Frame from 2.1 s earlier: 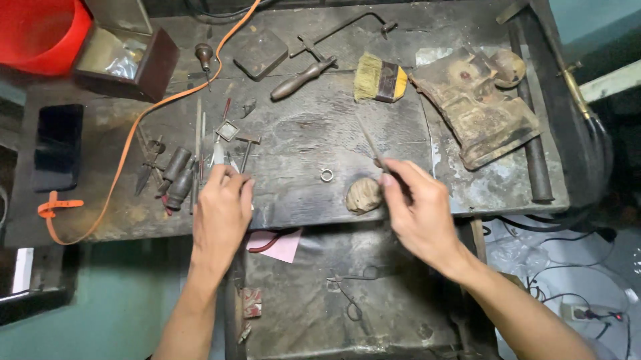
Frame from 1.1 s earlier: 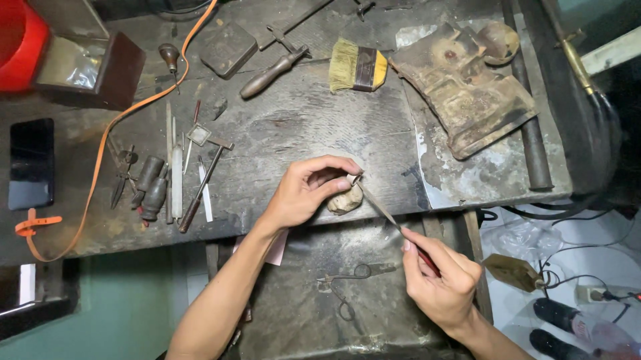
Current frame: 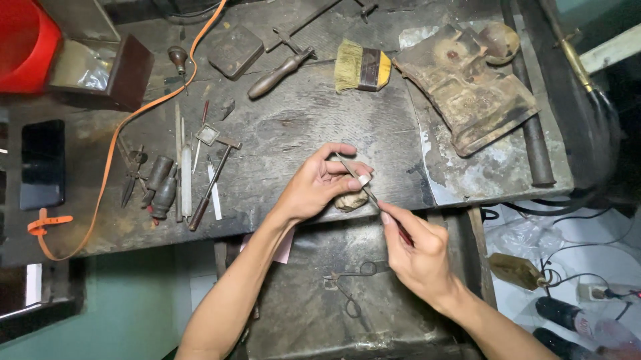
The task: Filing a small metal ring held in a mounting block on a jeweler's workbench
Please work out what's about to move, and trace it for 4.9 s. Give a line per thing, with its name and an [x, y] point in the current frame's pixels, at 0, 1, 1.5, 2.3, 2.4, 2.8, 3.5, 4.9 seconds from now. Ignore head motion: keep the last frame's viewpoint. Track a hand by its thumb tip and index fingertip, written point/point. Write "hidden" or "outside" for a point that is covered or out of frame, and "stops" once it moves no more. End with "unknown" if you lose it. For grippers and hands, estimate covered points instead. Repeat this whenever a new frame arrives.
metal file with red handle: [371, 196] [380, 213] [380, 214] [376, 211] [382, 221] [376, 210] [378, 208] [383, 219]
right hand: [386, 219]/[381, 204] [396, 242]/[388, 223] [396, 241]/[388, 224] [390, 235]/[383, 222] [397, 250]/[393, 233] [393, 235]/[382, 223] [390, 233]/[387, 218] [397, 245]/[391, 230]

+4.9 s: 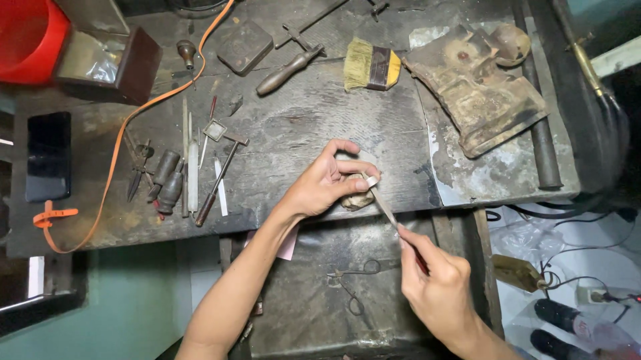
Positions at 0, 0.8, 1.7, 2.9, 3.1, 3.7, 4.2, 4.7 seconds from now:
metal file with red handle: [391, 218] [388, 214] [374, 189] [390, 214] [368, 176] [385, 206] stops
left hand: [365, 185]/[356, 157] [363, 184]/[355, 155] [363, 183]/[356, 156] [365, 183]/[356, 156] [365, 183]/[354, 159] [365, 183]/[350, 158] [365, 183]/[345, 160] [364, 183]/[341, 160]
right hand: [404, 245]/[399, 230] [401, 250]/[397, 227] [390, 229]/[385, 203] [403, 254]/[399, 229] [386, 213]/[378, 191] [397, 235]/[391, 218] stops

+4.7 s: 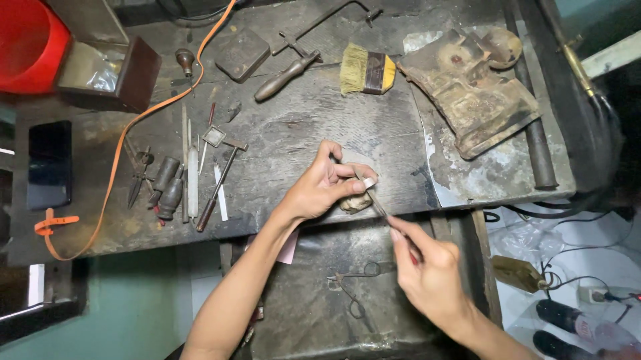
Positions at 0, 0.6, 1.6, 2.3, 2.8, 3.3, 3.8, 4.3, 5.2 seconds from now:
metal file with red handle: [381, 208] [390, 219] [387, 221] [363, 176] [364, 176] [367, 177] [388, 212] [392, 215] [384, 209]
right hand: [394, 237]/[386, 222] [403, 255]/[400, 236] [398, 259]/[394, 242] [380, 212]/[370, 194] [381, 213]/[373, 196] [382, 214]/[374, 198] [403, 251]/[397, 231] [408, 254]/[401, 235] [395, 247]/[388, 226]

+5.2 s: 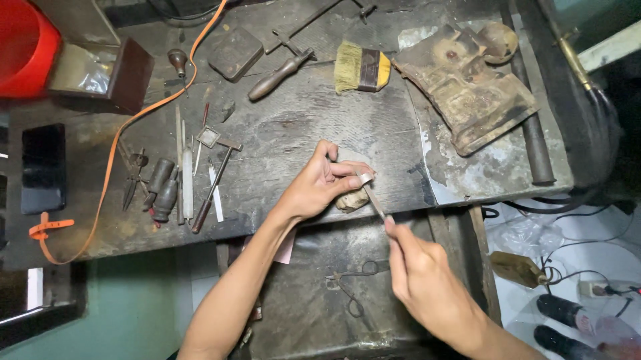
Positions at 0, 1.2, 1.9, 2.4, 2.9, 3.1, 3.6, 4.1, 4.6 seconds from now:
metal file with red handle: [379, 208] [362, 176] [382, 220] [382, 219] [382, 218] [363, 176] [358, 171] [361, 173] [362, 176]
right hand: [390, 246]/[383, 225] [376, 214]/[371, 200] [396, 257]/[388, 252] [397, 255]/[387, 250] [395, 254]/[387, 248] [382, 218]/[371, 198] [380, 210]/[367, 198] [386, 219]/[375, 190] [386, 219]/[376, 190]

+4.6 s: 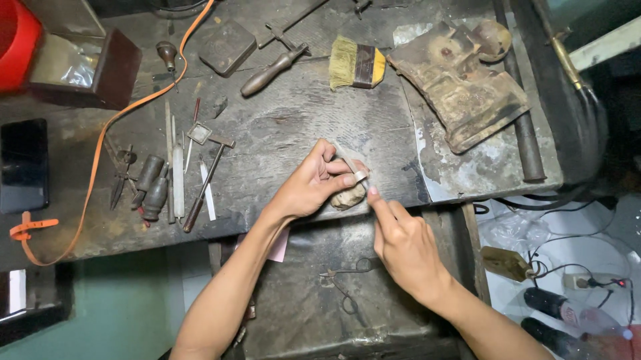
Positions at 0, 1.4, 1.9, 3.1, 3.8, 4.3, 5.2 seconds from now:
metal file with red handle: [357, 173] [358, 174] [353, 170] [369, 202] [363, 189] [368, 197] [380, 211]
right hand: [380, 216]/[371, 188] [378, 224]/[368, 194] [369, 210]/[361, 189] [376, 241]/[369, 222] [375, 229]/[368, 209] [381, 238]/[375, 215] [398, 246]/[389, 233]

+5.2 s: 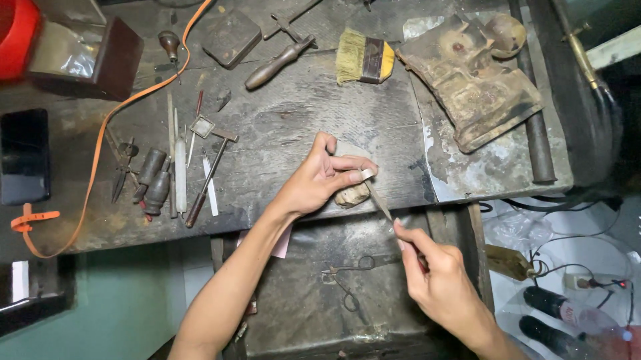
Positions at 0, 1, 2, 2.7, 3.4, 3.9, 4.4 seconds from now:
metal file with red handle: [386, 211] [385, 212] [374, 192] [378, 203] [366, 174] stops
right hand: [403, 248]/[394, 234] [397, 255]/[390, 233] [387, 232]/[377, 204] [394, 242]/[385, 217] [379, 221]/[376, 191] [381, 208]/[374, 188] [382, 206]/[370, 195]

